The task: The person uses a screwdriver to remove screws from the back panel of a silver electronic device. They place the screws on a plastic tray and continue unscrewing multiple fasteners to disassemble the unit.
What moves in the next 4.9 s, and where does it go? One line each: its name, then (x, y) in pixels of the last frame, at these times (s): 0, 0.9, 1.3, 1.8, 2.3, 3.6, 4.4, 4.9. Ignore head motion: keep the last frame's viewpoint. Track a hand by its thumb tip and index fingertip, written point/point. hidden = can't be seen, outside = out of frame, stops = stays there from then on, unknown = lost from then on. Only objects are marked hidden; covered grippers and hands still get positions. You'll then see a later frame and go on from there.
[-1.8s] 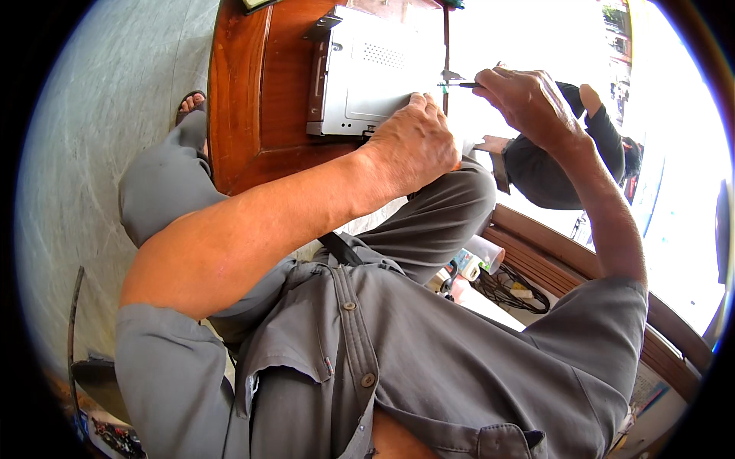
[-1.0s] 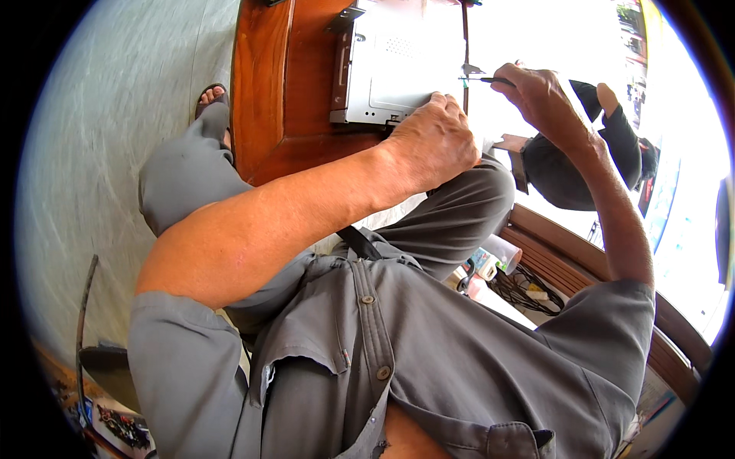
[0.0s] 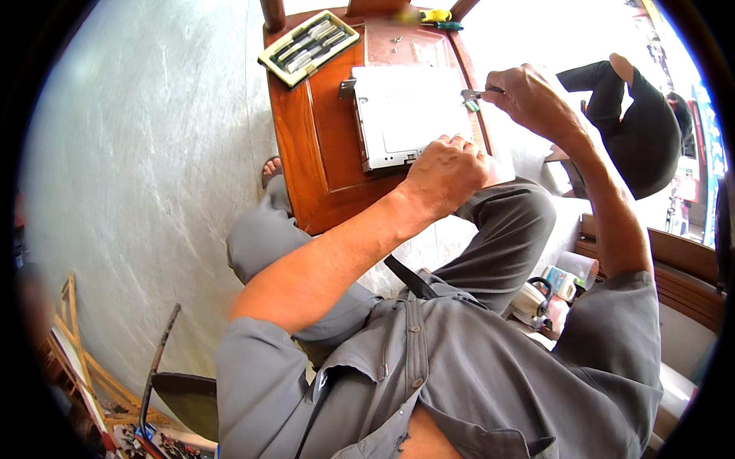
black precision screwdriver: (491, 91) (521, 61) (525, 77) (536, 86) (527, 86) (517, 91) (517, 116) (506, 121)
left hand: (473, 170)/(470, 165) (376, 45)/(365, 43) (358, 43)/(348, 39) (347, 40)/(342, 42) (350, 49)/(339, 46) (425, 122)/(420, 115) (454, 119)/(450, 108) (454, 129)/(455, 130)
right hand: (481, 89)/(490, 90) (519, 67)/(513, 59) (527, 83)/(522, 78) (541, 93)/(532, 89) (530, 93)/(527, 91) (521, 101)/(510, 92) (537, 116)/(526, 112) (530, 116)/(520, 115)

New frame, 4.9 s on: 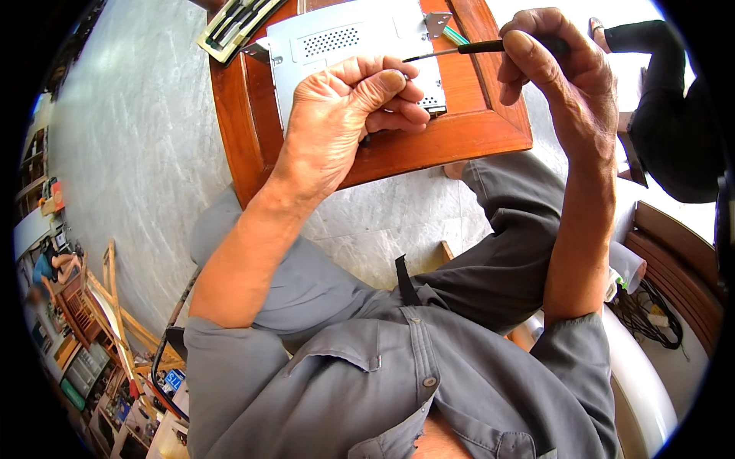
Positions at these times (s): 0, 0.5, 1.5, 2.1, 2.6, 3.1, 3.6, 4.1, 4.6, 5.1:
black precision screwdriver: (482, 47) (479, 49) (478, 44) (461, 65) hidden hidden hidden hidden hidden hidden
small metal screw: (405, 77) (393, 65) (402, 59) (440, 67) hidden hidden hidden hidden hidden hidden
left hand: (394, 69)/(411, 71) (372, 58)/(399, 72) (391, 59)/(405, 63) (435, 78)/(431, 69) (432, 75)/(429, 72) (431, 68)/(442, 50) (426, 72)/(442, 53) (421, 72)/(420, 55) (428, 74)/(430, 61) (423, 75)/(426, 59)
right hand: (523, 32)/(514, 38) (507, 34)/(500, 38) (501, 18)/(493, 26) (486, 20)/(492, 21) (455, 18)/(474, 20) (429, 4)/(443, 14) (415, 1)/(436, 10) (445, 21)/(436, 26) (450, 9)/(443, 18) (440, 7)/(440, 20)

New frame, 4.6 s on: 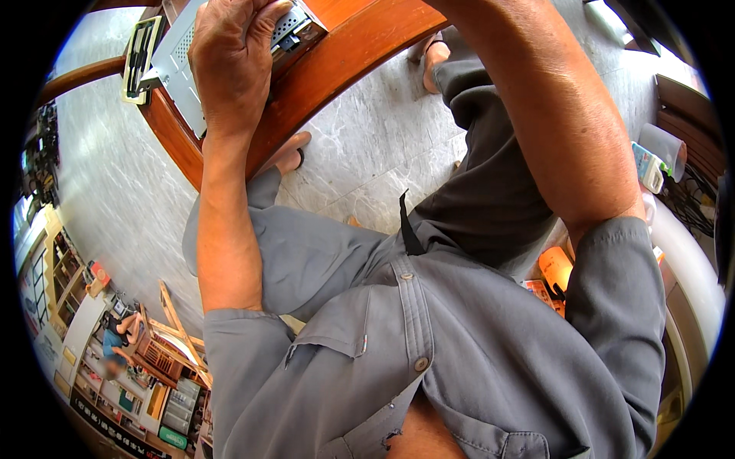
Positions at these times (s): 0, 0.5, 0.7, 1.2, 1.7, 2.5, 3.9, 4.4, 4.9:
left hand: (286, 6)/outside (286, 9)/outside (286, 9)/outside (288, 7)/(268, 7) outside outside outside stops

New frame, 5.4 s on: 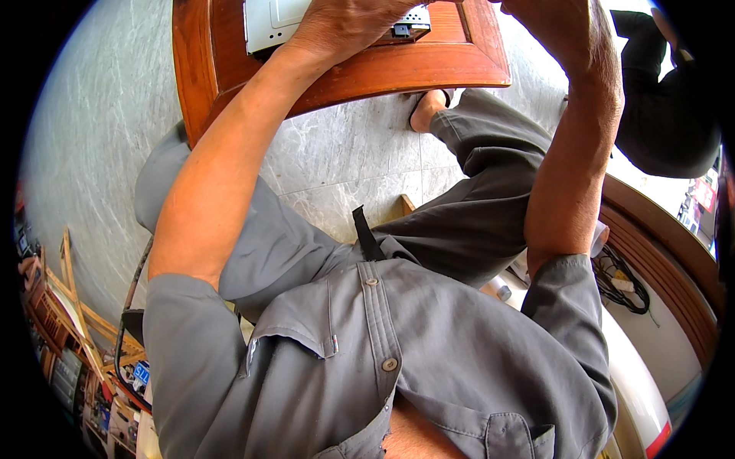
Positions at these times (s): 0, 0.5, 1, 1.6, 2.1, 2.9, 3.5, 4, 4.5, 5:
left hand: outside outside outside outside outside outside outside outside outside (402, 58)/(420, 19)

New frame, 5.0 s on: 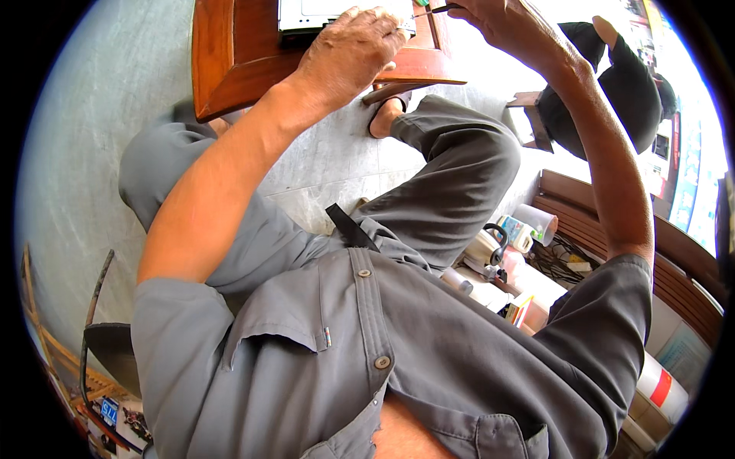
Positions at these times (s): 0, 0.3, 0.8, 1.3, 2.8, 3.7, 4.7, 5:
black precision screwdriver: (443, 8) (450, 9) (458, 13) (458, 12) (468, 12) (465, 10) (460, 5) (466, 9)
left hand: (386, 60)/(405, 29) (392, 62)/(411, 30) (409, 66)/(423, 44) (420, 73)/(427, 49) (433, 72)/(436, 54) (421, 78)/(433, 52) (371, 3)/outside (329, 10)/outside
right hand: (457, 11)/(470, 9) (455, 6)/(480, 22) (467, 17)/(468, 9) (470, 12)/(468, 5) (477, 18)/(472, 9) (479, 13)/(483, 6) (467, 5)/outside (474, 10)/(490, 9)

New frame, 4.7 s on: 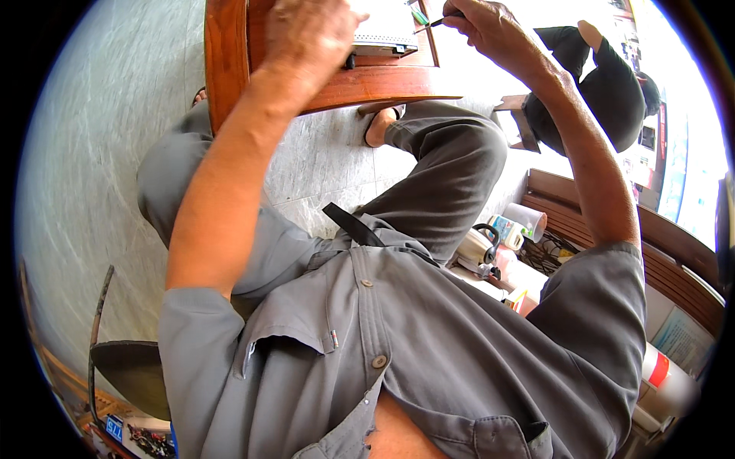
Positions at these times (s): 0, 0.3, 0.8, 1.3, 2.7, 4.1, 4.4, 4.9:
black precision screwdriver: (441, 21) (446, 24) (456, 20) (444, 22) (449, 19) (434, 22) stops
left hand: (365, 23)/outside (328, 29)/(289, 0) (354, 35)/outside (413, 54)/(408, 11) (411, 50)/(407, 9) (412, 48)/(410, 19) (400, 35)/(406, 21) (401, 34)/(405, 26)
right hand: (447, 20)/(457, 15) (453, 25)/(467, 22) (454, 23)/(459, 15) (450, 23)/(459, 15) (454, 18)/(460, 14) (442, 20)/(454, 17) (429, 10)/(439, 4) outside

